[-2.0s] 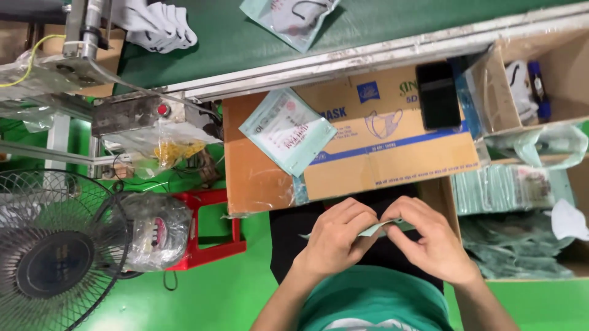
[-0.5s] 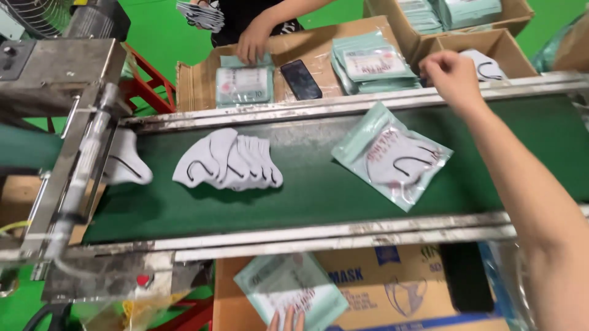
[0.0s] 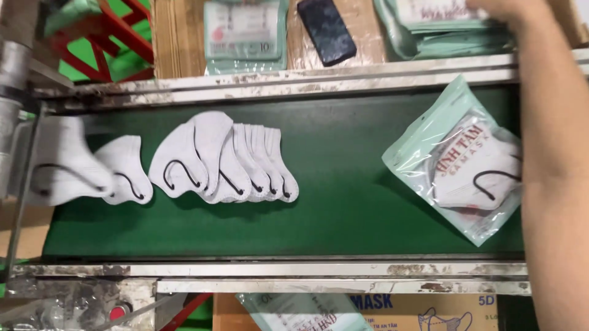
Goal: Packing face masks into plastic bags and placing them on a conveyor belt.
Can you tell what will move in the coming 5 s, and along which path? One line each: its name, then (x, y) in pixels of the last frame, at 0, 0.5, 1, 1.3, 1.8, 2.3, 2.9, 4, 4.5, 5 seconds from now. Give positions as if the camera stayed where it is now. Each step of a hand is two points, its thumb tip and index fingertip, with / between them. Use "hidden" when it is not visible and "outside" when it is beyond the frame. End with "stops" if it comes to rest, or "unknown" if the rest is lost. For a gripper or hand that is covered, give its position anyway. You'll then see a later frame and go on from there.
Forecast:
thin stack of mint green plastic bags: (304, 314) outside outside outside outside (304, 323) outside outside stops
thick stack of mint green plastic bags: (459, 35) (483, 80) outside outside outside outside outside outside stops
stack of white face masks: (225, 161) (225, 161) (225, 161) (225, 161) (225, 161) (225, 161) (225, 161) (235, 296) outside outside

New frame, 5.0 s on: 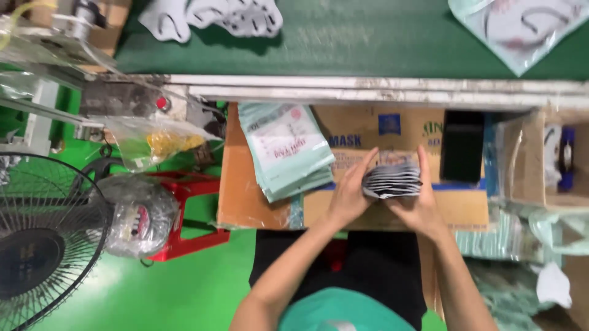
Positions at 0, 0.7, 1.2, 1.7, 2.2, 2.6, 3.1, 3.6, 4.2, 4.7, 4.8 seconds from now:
stack of white face masks: (392, 179) (367, 151) (338, 168) (342, 164) (344, 141) (350, 177) (366, 199) (372, 207) (365, 198) hidden hidden
mint green plastic mask bag: (285, 143) (281, 133) (299, 129) (322, 140) (330, 129) (348, 173) (372, 190) (375, 198) (367, 193) outside outside
left hand: (385, 195)/(374, 145) (295, 168)/(297, 160) (305, 161)/(304, 151) (322, 166)/(321, 154) (338, 176)/(335, 160) (358, 208)/(357, 185) (329, 183)/(331, 174) (335, 185)/(337, 175) (356, 190)/(357, 182) (280, 166)/(253, 142) (272, 167)/(246, 143)
right hand: (383, 199)/(423, 145) (378, 150)/(376, 139) (342, 162)/(348, 152) (352, 159)/(370, 133) (363, 177)/(360, 165) (377, 190)/(380, 169) (408, 170)/(408, 164) (413, 172)/(416, 174) (375, 188)/(376, 183) (514, 126)/(556, 111) (451, 154)/(506, 133)

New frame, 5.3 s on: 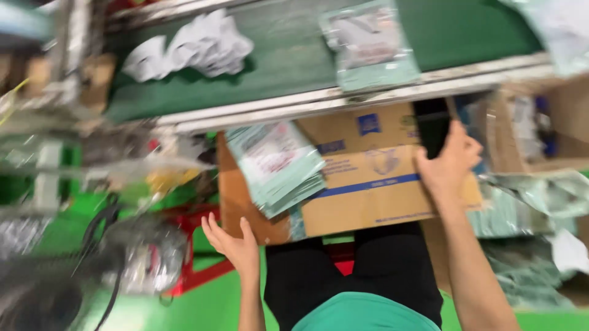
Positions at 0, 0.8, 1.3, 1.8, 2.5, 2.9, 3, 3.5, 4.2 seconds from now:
stack of white face masks: (204, 46) (204, 46) (204, 46) (204, 46) (204, 46) (204, 46) (204, 46) (204, 46) (248, 41)
left hand: (244, 219)/(210, 215) (235, 237)/(249, 233) (234, 236)/(249, 234) (234, 235)/(248, 235) (232, 236)/(241, 228) (231, 234)/(242, 226) (230, 233)/(241, 225) (239, 239)/(235, 235) (237, 65)/(235, 48)
right hand: (422, 151)/(457, 121) (416, 150)/(453, 123) (416, 153)/(454, 124) (417, 153)/(455, 125) (459, 200)/(489, 190) (458, 199)/(486, 190) (456, 200)/(485, 190) (451, 205)/(484, 193) (435, 170)/(448, 146)

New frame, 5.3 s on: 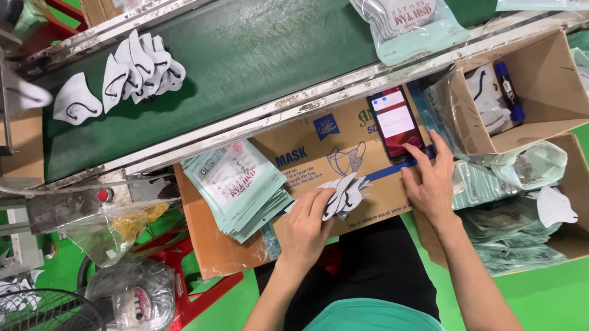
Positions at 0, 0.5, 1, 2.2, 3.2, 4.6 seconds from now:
stack of white face masks: (339, 196) (353, 204) (356, 186) (276, 190) (292, 161) (329, 225)
mint green plastic mask bag: (235, 179) (235, 179) (235, 179) (220, 188) (273, 161) (323, 215)
left hand: (329, 217)/(331, 190) (348, 216)/(358, 194) (360, 213)/(320, 158) (253, 203)/(251, 193) (302, 199)/(304, 189) (299, 220)/(298, 216)
right hand: (404, 170)/(408, 146) (362, 212)/(362, 177) (348, 209)/(368, 144) (281, 183)/(281, 173) (324, 188)/(320, 183) (349, 191)/(344, 184)

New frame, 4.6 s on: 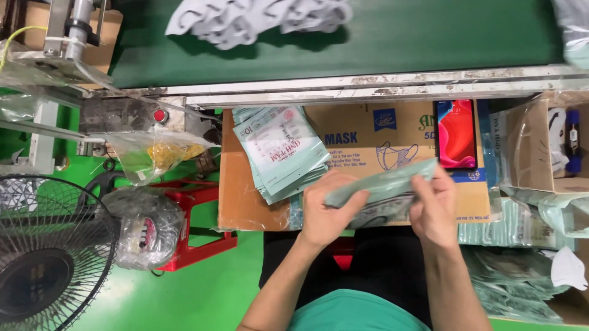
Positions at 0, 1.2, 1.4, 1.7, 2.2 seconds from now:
stack of white face masks: (219, 22) (314, 83) (378, 145) (387, 178) (385, 164)
left hand: (359, 190)/(359, 187) (323, 146)/(306, 105) (354, 161)/(345, 134) (383, 203)/(356, 146) (368, 184)/(348, 145)
right hand: (409, 180)/(406, 173) (359, 91)/(335, 73) (400, 167)/(421, 114) (380, 193)/(410, 136) (394, 171)/(396, 151)

